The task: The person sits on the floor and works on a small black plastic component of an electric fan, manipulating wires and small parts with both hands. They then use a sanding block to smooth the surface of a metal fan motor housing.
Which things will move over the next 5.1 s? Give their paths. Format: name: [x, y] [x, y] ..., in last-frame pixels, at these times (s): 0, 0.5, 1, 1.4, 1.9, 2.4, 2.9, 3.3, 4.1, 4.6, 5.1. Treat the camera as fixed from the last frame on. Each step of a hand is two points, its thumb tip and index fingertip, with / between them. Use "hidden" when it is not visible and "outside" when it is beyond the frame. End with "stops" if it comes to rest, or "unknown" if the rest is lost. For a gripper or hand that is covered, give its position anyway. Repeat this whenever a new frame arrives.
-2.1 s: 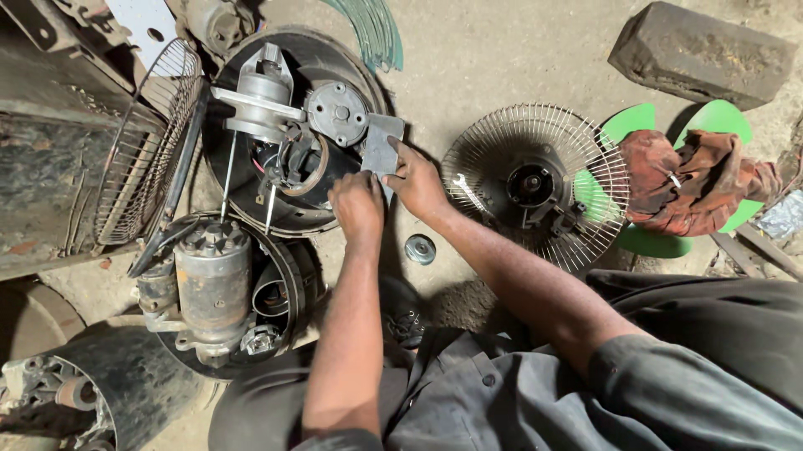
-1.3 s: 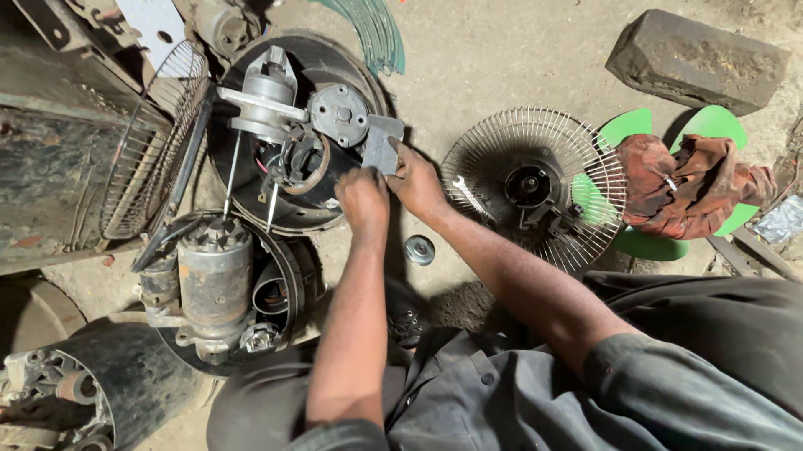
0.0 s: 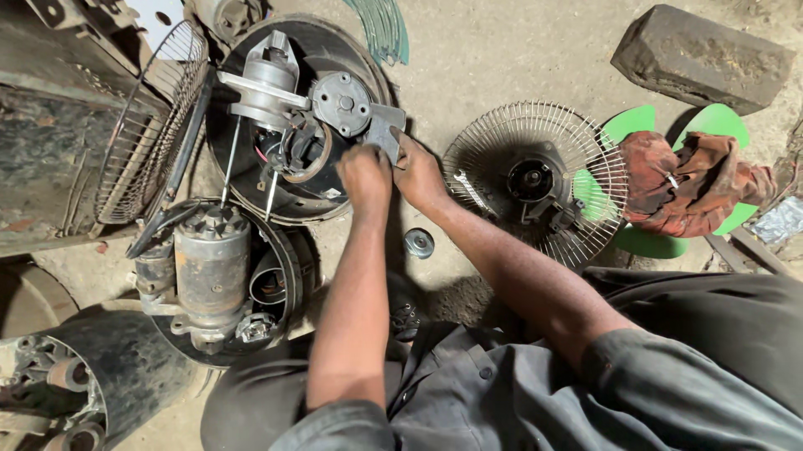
left hand: [381, 154]/[377, 152] [377, 143]/[373, 142] [381, 136]/[377, 136] [381, 149]/[376, 150] [372, 169]/[367, 170] [376, 158]/[372, 152] [374, 158]/[370, 152] [375, 158]/[369, 153] [374, 160]/[365, 145] [375, 161]/[365, 145] [376, 162]/[375, 156]
right hand: [394, 165]/[395, 127] [397, 168]/[394, 125] [396, 167]/[394, 127] [394, 167]/[393, 128] [385, 167]/[392, 123] [387, 165]/[392, 124] [385, 165]/[391, 124] [386, 166]/[393, 124] [386, 166]/[386, 132] [385, 162]/[383, 152] [388, 158]/[386, 155]

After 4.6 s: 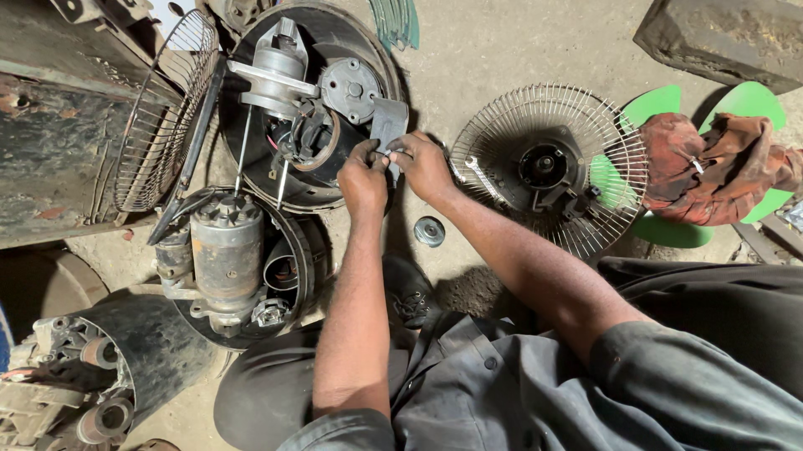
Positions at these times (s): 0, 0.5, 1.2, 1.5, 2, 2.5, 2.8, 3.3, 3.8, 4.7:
left hand: [383, 155]/[373, 139] [385, 157]/[383, 150] [390, 159]/[387, 153] [392, 157]/[387, 153] [382, 151]/[375, 150] [383, 155]/[377, 151] [383, 150]/[377, 152] [378, 146]/[375, 148] stops
right hand: [393, 156]/[392, 146] [396, 151]/[395, 149] [398, 150]/[394, 146] [398, 150]/[395, 147] [396, 157]/[392, 139] [393, 157]/[392, 130] stops

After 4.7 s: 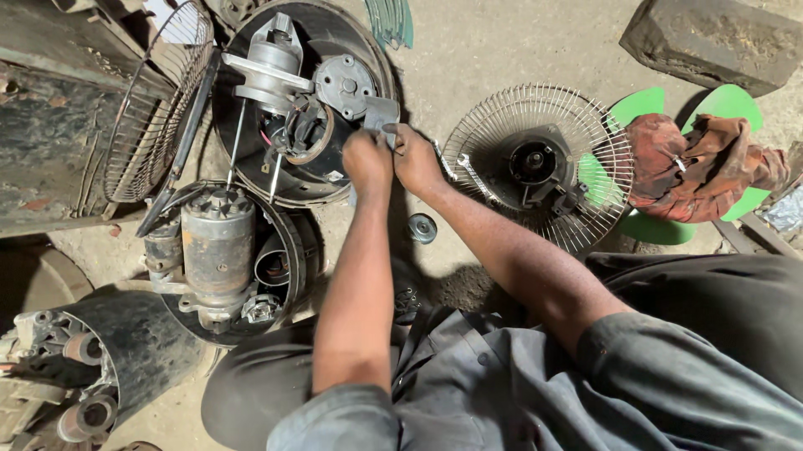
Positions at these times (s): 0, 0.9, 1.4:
flat grey sanding block: [381, 120] [396, 227] hidden
left hand: [382, 136]/[376, 138] [266, 170]/[261, 169] [391, 367]/[389, 359]
right hand: [396, 147]/[388, 123] [405, 221]/[388, 204] [428, 307]/[402, 273]

